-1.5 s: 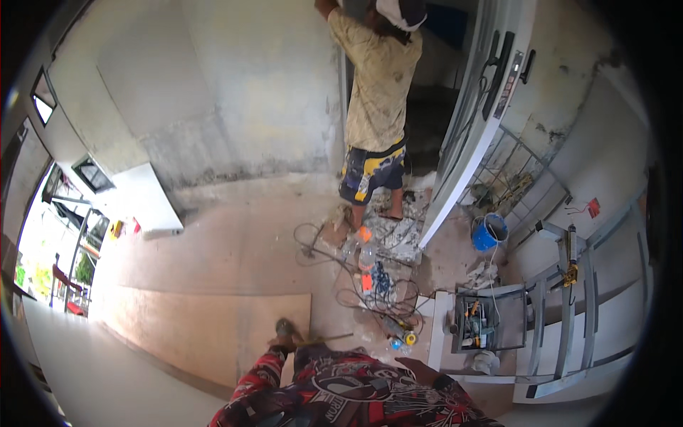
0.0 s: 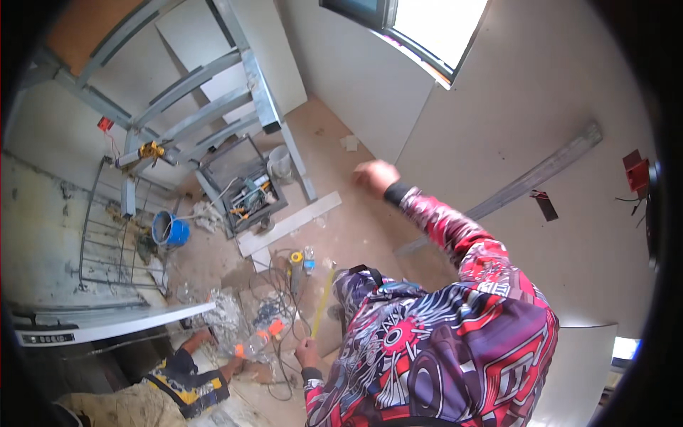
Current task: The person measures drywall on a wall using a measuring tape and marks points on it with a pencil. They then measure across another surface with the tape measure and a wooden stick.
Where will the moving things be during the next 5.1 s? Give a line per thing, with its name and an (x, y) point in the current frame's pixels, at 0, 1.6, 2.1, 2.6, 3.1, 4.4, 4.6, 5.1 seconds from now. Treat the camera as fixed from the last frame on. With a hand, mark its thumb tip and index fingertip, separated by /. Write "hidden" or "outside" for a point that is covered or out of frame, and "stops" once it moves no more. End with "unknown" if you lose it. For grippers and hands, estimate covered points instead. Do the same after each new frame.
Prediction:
green tape measure with yellow blade: (318, 315) (276, 299) outside outside outside outside outside hidden
left hand: (311, 340)/(312, 340) (307, 321)/(309, 319) outside/(335, 424) outside/(383, 424) outside outside outside outside
right hand: (364, 182)/(363, 180) (305, 301)/(302, 306) outside outside outside outside outside outside

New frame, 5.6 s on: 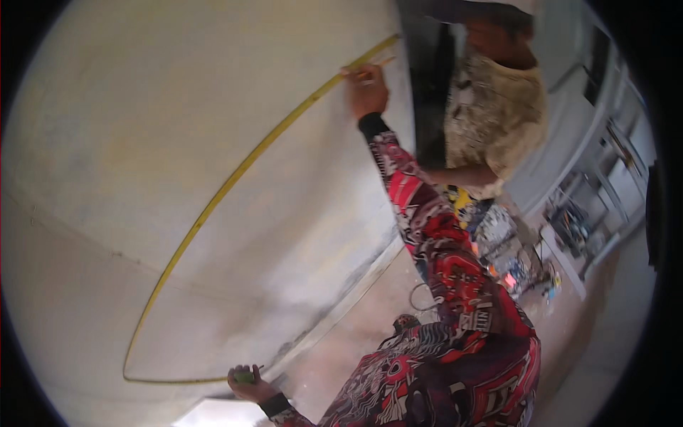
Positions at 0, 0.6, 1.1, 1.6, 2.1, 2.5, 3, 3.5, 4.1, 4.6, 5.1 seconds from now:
green tape measure with yellow blade: (208, 211) (240, 159) (239, 133) (235, 141) (235, 144) (230, 144) (230, 137) (230, 137) (214, 150) (216, 143) (217, 121)
orange pencil: (376, 64) (380, 50) (365, 54) (366, 57) (371, 52) (377, 44) (382, 38) (381, 21) (374, 14) (369, 17) (348, 9)
left hand: (230, 373)/(232, 369) (220, 392)/(217, 386) (211, 397)/(212, 393) (231, 403)/(232, 400) (246, 409)/(247, 405) (251, 414)/(246, 412) (253, 419)/(258, 416) (263, 425)/(264, 426) outside outside outside
right hand: (345, 69)/(362, 72) (346, 67)/(358, 63) (331, 70)/(349, 59) (330, 74)/(350, 61) (334, 68)/(352, 54) (338, 60)/(356, 47) (344, 52)/(364, 37) (352, 48)/(359, 31) (349, 42)/(357, 30) (346, 39)/(358, 26) (346, 34)/(354, 22)

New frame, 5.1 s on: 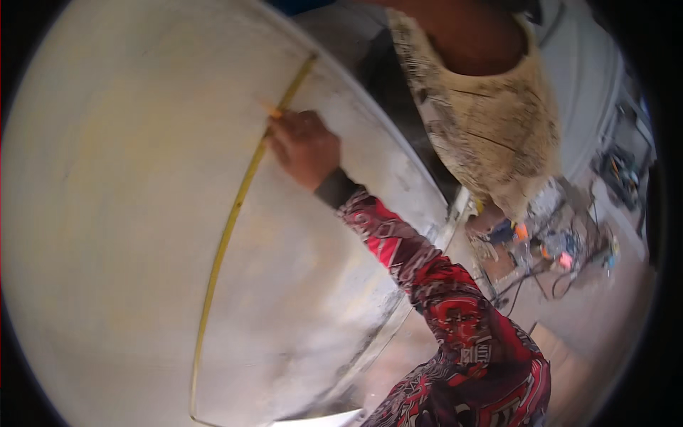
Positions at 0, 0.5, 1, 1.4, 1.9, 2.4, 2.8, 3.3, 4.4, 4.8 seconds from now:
green tape measure with yellow blade: (228, 230) (203, 354) (191, 371) (186, 362) (187, 359) (187, 359) (187, 353) (198, 347) (179, 397) (178, 405)
orange pencil: (271, 110) hidden hidden hidden hidden hidden hidden hidden (179, 397) (174, 400)
left hand: outside outside outside (213, 417)/(196, 415) (198, 408)/(185, 407) (197, 407)/(181, 407) (193, 409)/(177, 407) (188, 404)/(178, 403) (178, 397)/(180, 403) (181, 395)/(181, 402)
right hand: (282, 137)/(282, 122) (321, 109)/(320, 93) (313, 116)/(321, 102) (331, 85)/(330, 76) (337, 89)/(336, 77) (336, 91)/(336, 78) (338, 88)/(337, 77) (352, 82)/(347, 71) (193, 404)/(183, 408) (185, 405)/(174, 408)

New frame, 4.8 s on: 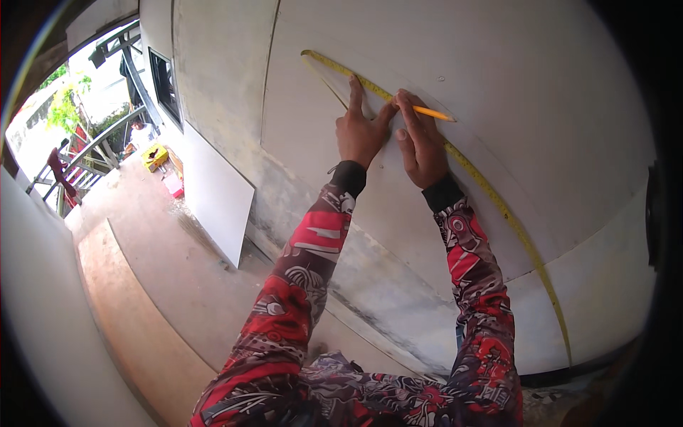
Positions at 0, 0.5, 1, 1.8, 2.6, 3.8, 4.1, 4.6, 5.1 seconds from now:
green tape measure with yellow blade: (377, 91) (369, 82) (376, 115) (398, 104) (389, 108) (366, 77) (381, 91) (406, 103) (400, 95)
orange pencil: (431, 113) (423, 93) (459, 101) (452, 102) (402, 145) (359, 99) (374, 126) (369, 151) (370, 138)
left hand: (395, 106)/(351, 82) (358, 119)/(345, 92) (337, 133)/(332, 95) (407, 105)/(416, 79) (403, 160)/(412, 143) (356, 112)/(369, 100) (368, 124)/(386, 118) (391, 144)/(390, 134) (386, 131)/(391, 122)
right hand: (406, 129)/(402, 95) (400, 111)/(406, 82) (419, 103)/(427, 83) (417, 103)/(428, 81) (415, 106)/(422, 105) (419, 109)/(422, 106) (428, 116)/(428, 109) (444, 124)/(440, 111) (441, 116)/(437, 104)

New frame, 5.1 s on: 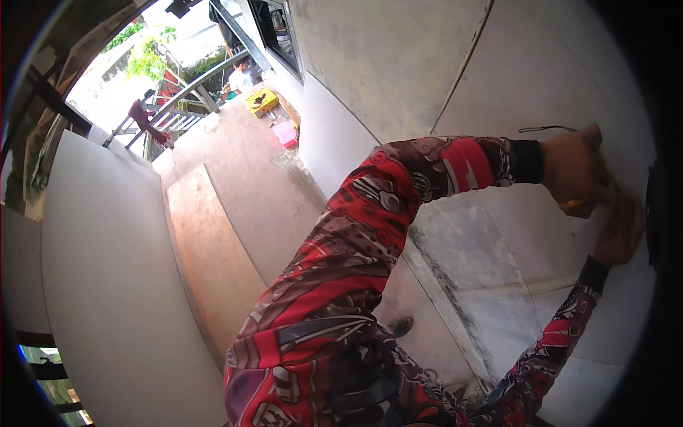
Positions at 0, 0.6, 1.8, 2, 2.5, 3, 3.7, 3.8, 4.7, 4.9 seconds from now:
green tape measure with yellow blade: (606, 165) (607, 165) (607, 163) (608, 163) (607, 165) (602, 196) (390, 269) (335, 283) (191, 225) (179, 207)
orange pencil: (572, 204) (582, 191) (575, 184) (583, 181) (579, 191) (566, 214) hidden hidden (159, 225) (148, 203)
left hand: (587, 204)/(596, 201) (596, 185)/(599, 190) (593, 176)/(598, 184) (598, 176)/(601, 182) (594, 185)/(598, 190) (587, 207)/(596, 195) (378, 277)/(384, 265) (322, 292)/(323, 279) (160, 227)/(162, 218) (149, 204)/(152, 196)
right hand: (625, 205)/(627, 192) (617, 205)/(625, 199) (615, 198)/(621, 194) (614, 198)/(621, 192) (615, 200)/(622, 197) (610, 207)/(615, 200) (397, 271)/(399, 272) (347, 285)/(349, 284) (257, 224)/(256, 223) (252, 198)/(251, 198)

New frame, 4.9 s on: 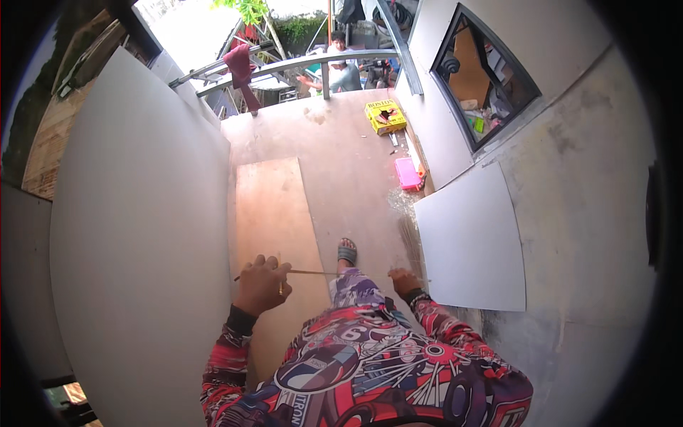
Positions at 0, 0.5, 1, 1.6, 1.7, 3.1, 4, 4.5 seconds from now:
green tape measure with yellow blade: (309, 272) (320, 199) (278, 157) (293, 121) (297, 107) (277, 87) (259, 118) (270, 111)
thin wooden stick: (412, 147) (412, 147) (412, 147) (412, 147) (412, 147) (412, 147) (412, 147) (397, 138)
left hand: (283, 283)/(288, 269) (255, 189)/(253, 191) (233, 144)/(233, 146) (251, 126)/(252, 130) (253, 123)/(254, 126) (229, 85)/(229, 90) (224, 95)/(221, 100) (235, 96)/(233, 102)
right hand: (394, 278)/(391, 275) (403, 202)/(401, 203) (390, 180)/(390, 181) (375, 171)/(376, 175) (369, 179)/(369, 184) (301, 104)/(306, 108) (383, 128)/(390, 126) (391, 110)/(391, 106)

